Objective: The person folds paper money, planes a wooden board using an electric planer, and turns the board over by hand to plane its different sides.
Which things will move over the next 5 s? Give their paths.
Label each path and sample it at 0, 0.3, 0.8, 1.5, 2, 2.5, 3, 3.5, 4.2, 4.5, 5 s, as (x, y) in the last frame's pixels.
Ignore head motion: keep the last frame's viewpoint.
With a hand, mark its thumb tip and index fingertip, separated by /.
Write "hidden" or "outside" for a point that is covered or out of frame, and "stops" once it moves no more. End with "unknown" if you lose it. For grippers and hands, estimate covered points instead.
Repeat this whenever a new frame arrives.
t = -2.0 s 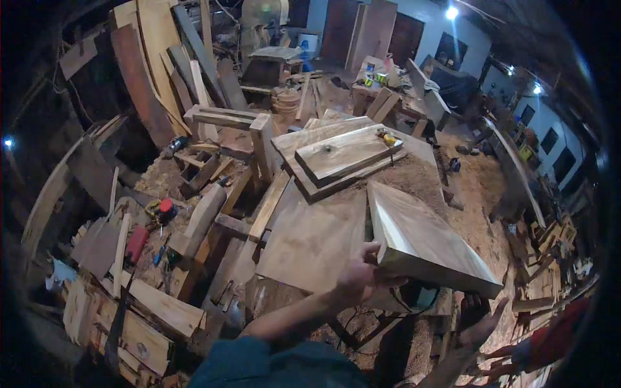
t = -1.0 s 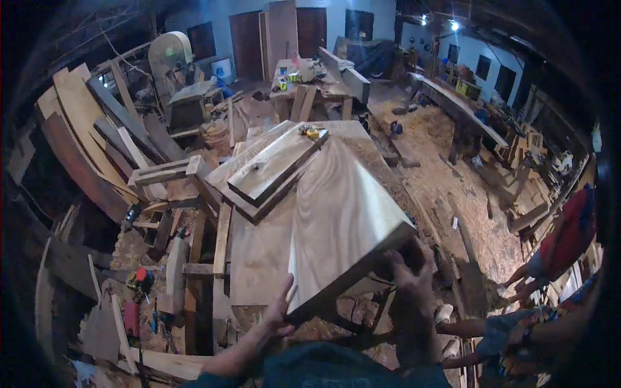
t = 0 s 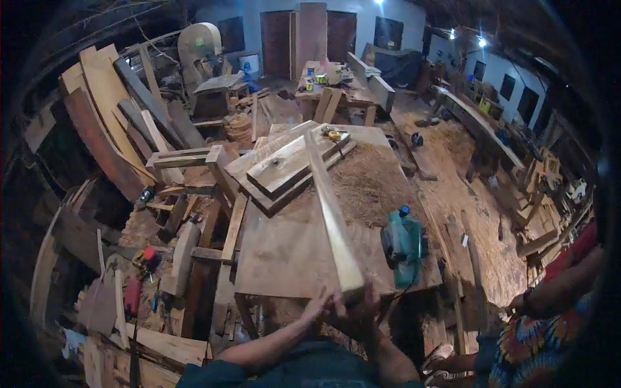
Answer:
thick wooden board with swirling grain: (332, 221) (345, 224) (367, 224) (362, 206) (365, 199) (364, 222) (361, 226) (353, 214) (351, 233) (349, 227) (340, 181)
teal electric planer: (404, 247) (404, 247) (404, 247) (404, 247) (404, 247) (404, 247) (404, 247) (402, 240) (461, 314) (427, 322) (385, 210)
left hand: (330, 287)/(333, 287) (363, 252)/(340, 226) (387, 240)/(359, 212) (351, 169)/(346, 167) (339, 151)/(345, 155) (362, 196)/(352, 179) (365, 197)/(351, 176) (348, 167)/(336, 156) (344, 157)/(333, 149) (342, 156)/(324, 140) (337, 149)/(332, 144)
right hand: (333, 296)/(345, 276) (361, 313)/(371, 297) (380, 307)/(396, 286) (379, 286)/(397, 254) (386, 247)/(408, 207) (375, 303)/(390, 277) (412, 284)/(417, 267) (406, 231)/(407, 228) (456, 305)/(463, 294) (440, 312)/(442, 304) (398, 191)/(400, 201)

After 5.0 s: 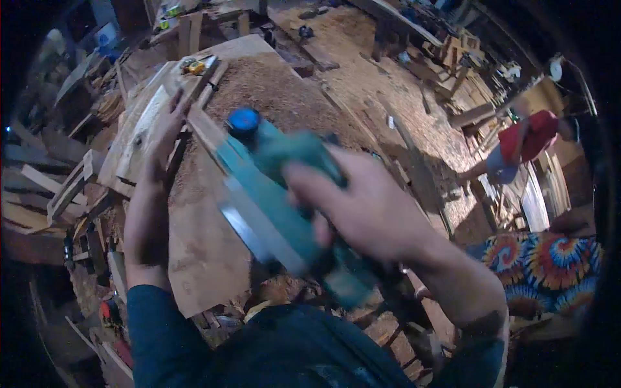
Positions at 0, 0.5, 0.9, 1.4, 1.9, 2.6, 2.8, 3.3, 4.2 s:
thick wooden board with swirling grain: (212, 136) (253, 189) (227, 159) (249, 185) (222, 156) (248, 186) (237, 174) (199, 125) (208, 137)
teal electric planer: (286, 204) (392, 307) (322, 235) (375, 292) (317, 223) (385, 311) (359, 291) (173, 94) (222, 138)
left hand: (187, 97)/(182, 90) (190, 96)/(182, 89) (188, 97)/(182, 89) (190, 96)/(183, 89) (189, 97)/(183, 89) (186, 96)/(177, 86) (181, 97)/(163, 94) (167, 91)/(177, 90) (169, 93)/(181, 91)
right hand: (300, 201)/(310, 206) (427, 324)/(416, 332) (332, 213)/(332, 237) (405, 316)/(397, 314) (321, 215)/(324, 240) (413, 335)/(408, 323) (401, 323)/(398, 308) (195, 82)/(207, 114) (260, 186)/(270, 150)

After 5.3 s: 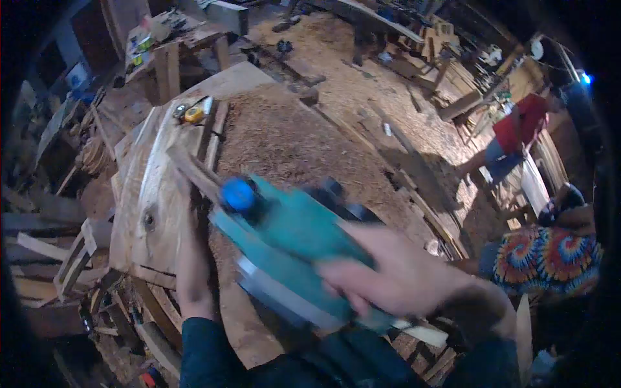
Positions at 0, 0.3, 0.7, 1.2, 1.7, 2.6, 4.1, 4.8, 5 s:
thick wooden board with swirling grain: (202, 179) (280, 249) (375, 301) (374, 317) outside outside outside outside outside
teal electric planer: (296, 252) (460, 303) (456, 252) (415, 238) (417, 255) stops
left hand: (184, 160)/(189, 153) (176, 163)/(174, 157) (400, 296)/(344, 282) (426, 336)/(382, 337) outside outside outside outside outside
right hand: (317, 273)/(319, 265) (497, 330)/(496, 306) (464, 245)/(458, 241) (411, 240)/(421, 220) (425, 362)/(427, 361) outside outside outside outside

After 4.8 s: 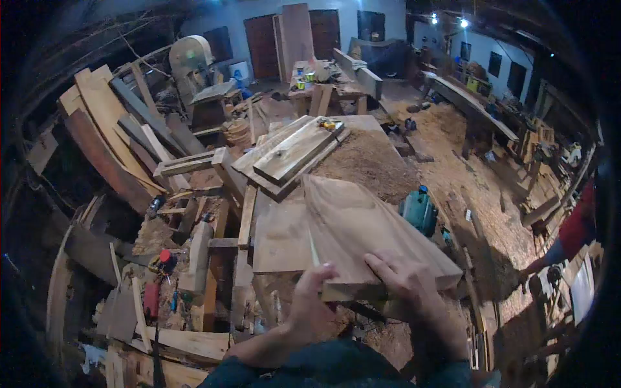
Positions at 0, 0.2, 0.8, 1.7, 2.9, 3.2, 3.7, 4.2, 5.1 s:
thick wooden board with swirling grain: (364, 233) (359, 234) (373, 266) (345, 273) (298, 263) (290, 262) (290, 250) (298, 265) (350, 226)
left hand: (321, 258)/(337, 253) (342, 275)/(355, 266) (301, 306)/(305, 305) (231, 266)/(262, 263) (229, 314)/(239, 309) (220, 303)/(228, 303) (214, 311)/(212, 316) (224, 233)/(216, 236) (320, 282)/(326, 292)
right hand: (378, 291)/(377, 256) (371, 311)/(382, 274) (378, 326)/(382, 325) (359, 339)/(363, 328) (331, 345)/(331, 329) (355, 290)/(358, 277) (354, 228)/(367, 218) (362, 311)/(372, 316) (370, 301)/(363, 303)

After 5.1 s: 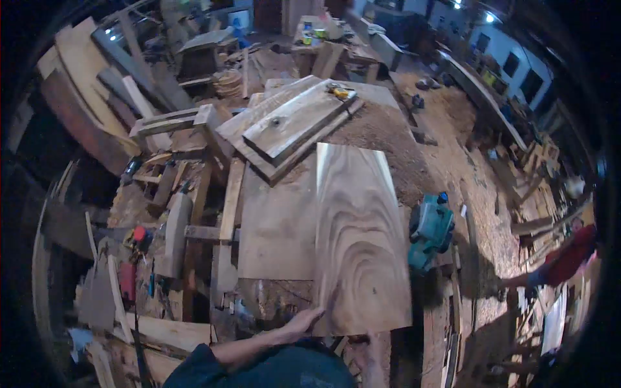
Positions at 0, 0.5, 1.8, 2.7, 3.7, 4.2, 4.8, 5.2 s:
thick wooden board with swirling grain: (361, 238) (393, 235) (439, 207) (467, 217) (398, 237) (387, 242) (385, 209) (392, 210)
left hand: (320, 306)/(324, 313) (339, 269)/(349, 278) (441, 280)/(434, 234) (448, 271)/(448, 222) (406, 221)/(400, 181) (399, 223)/(366, 192) (388, 177)/(363, 148) (423, 265)/(392, 230)
right hand: (373, 330)/(363, 326) (455, 282)/(447, 283) (412, 283)/(438, 255) (415, 286)/(463, 246) (352, 343)/(380, 316) (397, 342)/(399, 322) (385, 302)/(391, 289) (400, 304)/(409, 282)

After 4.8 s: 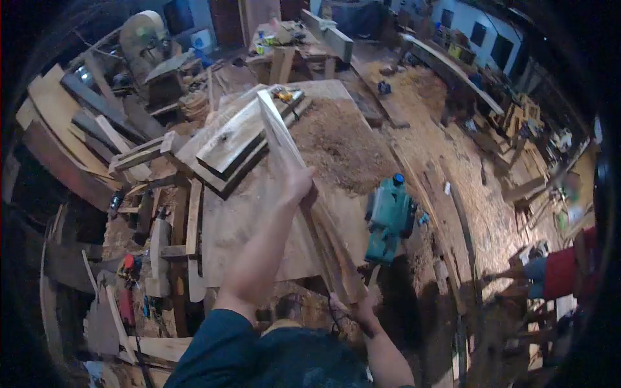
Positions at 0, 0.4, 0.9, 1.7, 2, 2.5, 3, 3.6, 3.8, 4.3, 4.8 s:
thick wooden board with swirling grain: (310, 204) (308, 204) (314, 221) (310, 237) (308, 239) (312, 230) (290, 212) (275, 225) (302, 215) (314, 227) (316, 213)
left hand: (309, 170)/(280, 148) (344, 258)/(311, 224) (277, 295)/(264, 279) (199, 254)/(217, 247) (195, 251)/(218, 244) (186, 240)/(217, 236) (279, 293)/(295, 291) (233, 266)/(252, 235) (245, 268)/(256, 222) (255, 260)/(270, 232) (340, 232)/(301, 201)
right hand: (331, 298)/(338, 285) (336, 300)/(348, 276) (343, 299)/(354, 277) (349, 288)/(349, 276) (349, 289)/(349, 271) (351, 287)/(351, 264) (297, 295)/(314, 265) (297, 279)/(281, 240) (309, 276)/(293, 236) (315, 281)/(303, 244) (342, 309)/(354, 278)

